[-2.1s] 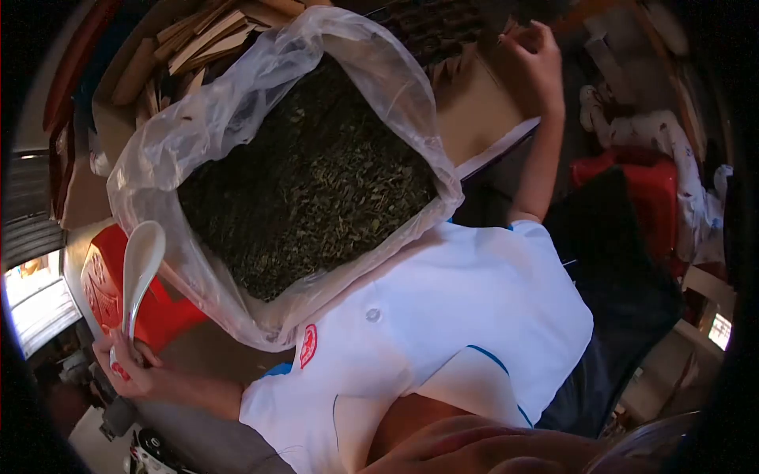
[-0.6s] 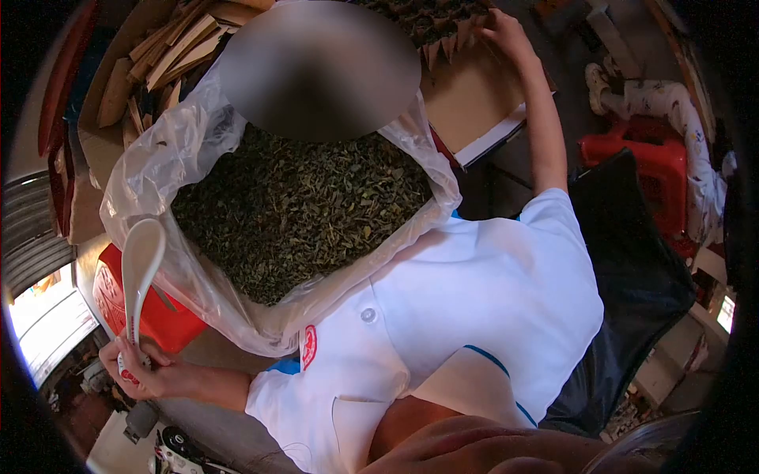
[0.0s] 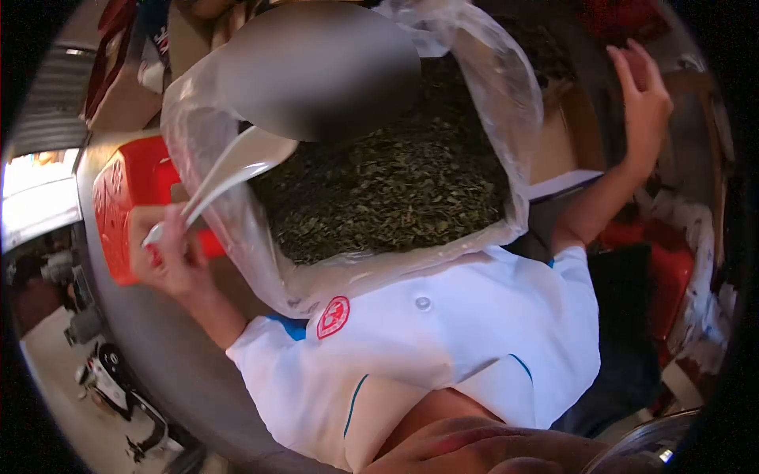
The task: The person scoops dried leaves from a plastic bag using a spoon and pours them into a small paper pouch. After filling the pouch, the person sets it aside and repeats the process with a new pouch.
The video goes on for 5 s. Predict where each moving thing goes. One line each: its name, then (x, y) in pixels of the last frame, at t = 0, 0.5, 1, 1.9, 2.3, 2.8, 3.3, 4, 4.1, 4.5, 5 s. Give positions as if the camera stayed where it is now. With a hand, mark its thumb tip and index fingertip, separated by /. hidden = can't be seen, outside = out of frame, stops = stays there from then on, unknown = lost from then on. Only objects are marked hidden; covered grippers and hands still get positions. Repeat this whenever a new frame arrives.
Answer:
white ceramic spoon: (225, 178) (255, 195) (232, 191) (188, 183) (238, 172) (303, 162) (362, 157) (261, 189) (233, 205) (228, 195) (218, 186)
brown paper pouch: hidden hidden hidden outside (534, 44) (611, 113) (617, 134) (398, 131) (375, 119) (349, 132) (350, 133)
left hand: (166, 207)/(172, 219) (213, 205)/(220, 218) unknown
right hand: (610, 52)/(624, 46) outside unknown

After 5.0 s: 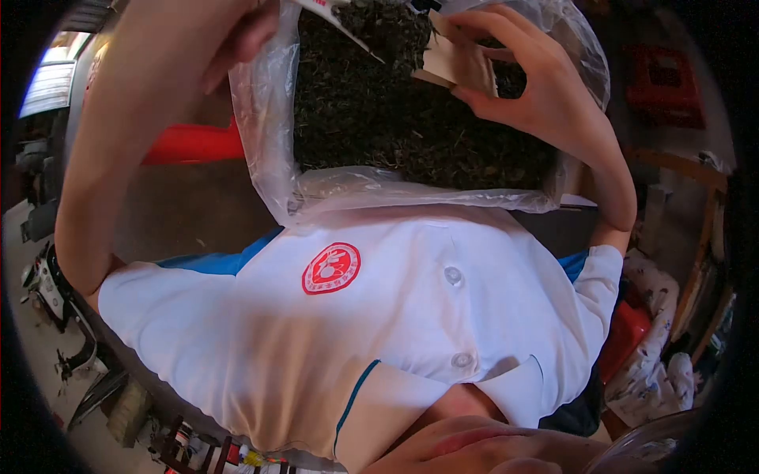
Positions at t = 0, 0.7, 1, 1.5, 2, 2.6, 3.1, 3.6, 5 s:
white ceramic spoon: (332, 17) (394, 14) (449, 28) (422, 19) outside (406, 67) (439, 73) (305, 48) (389, 2)
brown paper pouch: (455, 59) (462, 70) (469, 71) (477, 65) (490, 57) (513, 74) (593, 87) (482, 78) (464, 51)
left hand: outside outside outside outside outside (405, 40)/(388, 56) (430, 43)/(417, 63) (249, 22)/(262, 42) outside
right hand: (473, 101)/(461, 29) (468, 110)/(468, 20) (459, 107)/(476, 38) (464, 101)/(479, 38) (473, 95)/(488, 15) (501, 123)/(512, 27) (559, 116)/(614, 39) (487, 115)/(492, 32) (459, 91)/(477, 8)

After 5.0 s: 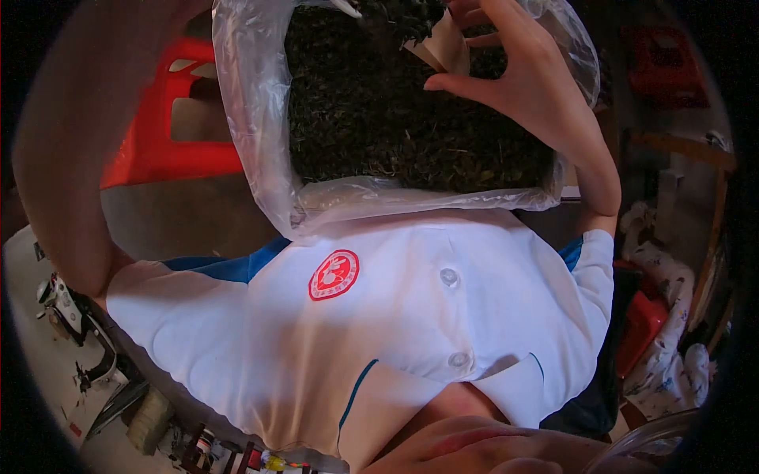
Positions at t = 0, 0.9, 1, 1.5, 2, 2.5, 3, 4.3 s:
white ceramic spoon: (346, 8) outside outside (266, 34) (252, 55) (263, 54) (266, 53) hidden
brown paper pouch: (439, 43) (450, 50) (448, 48) (564, 54) (626, 123) (562, 110) (553, 101) hidden
left hand: outside (104, 22)/(111, 30) (112, 19)/(115, 37) (169, 48)/(167, 77) (180, 66)/(184, 89) (194, 67)/(201, 84) (195, 67)/(205, 82) unknown
right hand: (440, 83)/outside (437, 90)/outside (436, 96)/(430, 4) (542, 98)/(603, 1) (615, 118)/(637, 117) (547, 114)/(571, 108) (540, 108)/(564, 103) unknown

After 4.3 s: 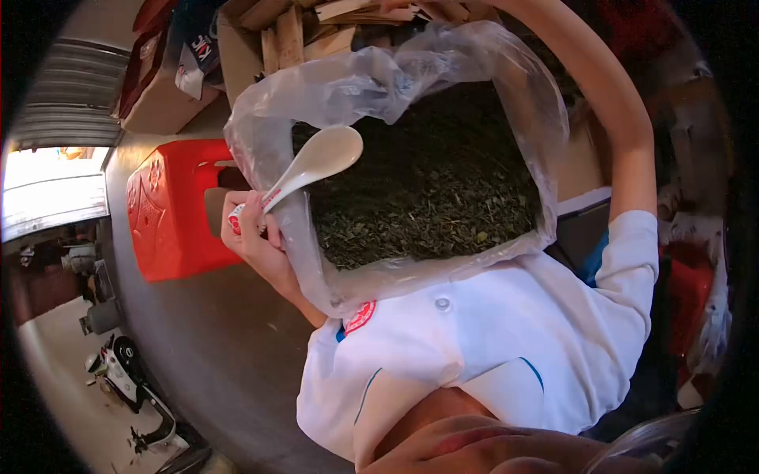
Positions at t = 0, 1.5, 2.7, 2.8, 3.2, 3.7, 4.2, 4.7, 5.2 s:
white ceramic spoon: hidden (283, 176) (380, 142) (414, 112) (415, 100) (404, 150) (359, 157) (272, 177) (285, 155)
brown paper pouch: hidden (344, 16) (621, 130) (619, 131) (623, 138) (611, 136) (580, 147) (416, 123) (414, 129)

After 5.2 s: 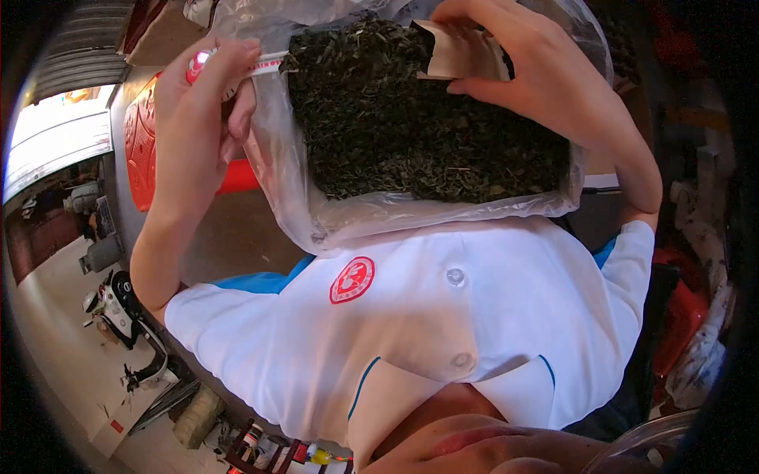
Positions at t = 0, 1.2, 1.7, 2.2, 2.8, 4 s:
white ceramic spoon: (285, 63) (331, 18) (352, 8) (226, 13) (218, 74) (207, 90)
brown paper pouch: (458, 52) (437, 42) (433, 42) (458, 57) (647, 91) (587, 88)
right hand: (463, 85)/(452, 21) (437, 80)/(454, 20) (440, 80)/(453, 14) (465, 83)/(449, 23) unknown

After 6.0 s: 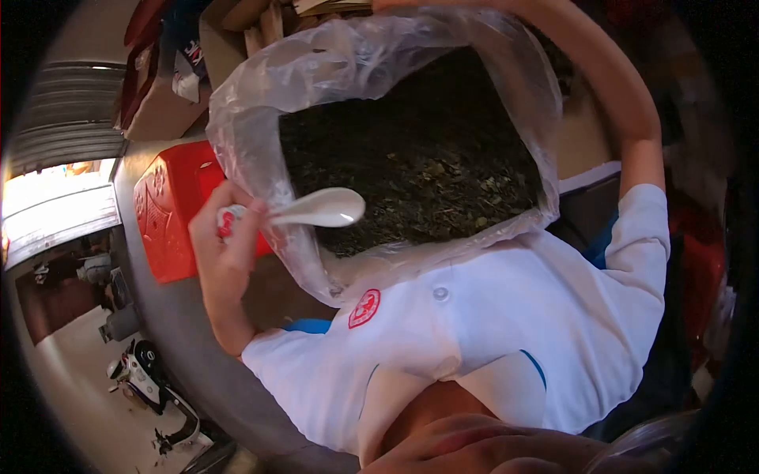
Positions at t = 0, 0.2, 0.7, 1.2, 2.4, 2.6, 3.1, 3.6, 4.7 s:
white ceramic spoon: (302, 211) (302, 221) (306, 219) hidden (229, 92) (228, 103) (280, 258) (323, 264) (322, 271)
brown paper pouch: hidden hidden hidden hidden hidden outside (430, 162) (431, 157) (419, 197)
left hand: (256, 199)/(253, 216) (258, 215)/(254, 233) (265, 214)/(261, 228) unknown
right hand: (392, 4)/outside (406, 96)/(367, 88) (363, 57)/(342, 47) unknown

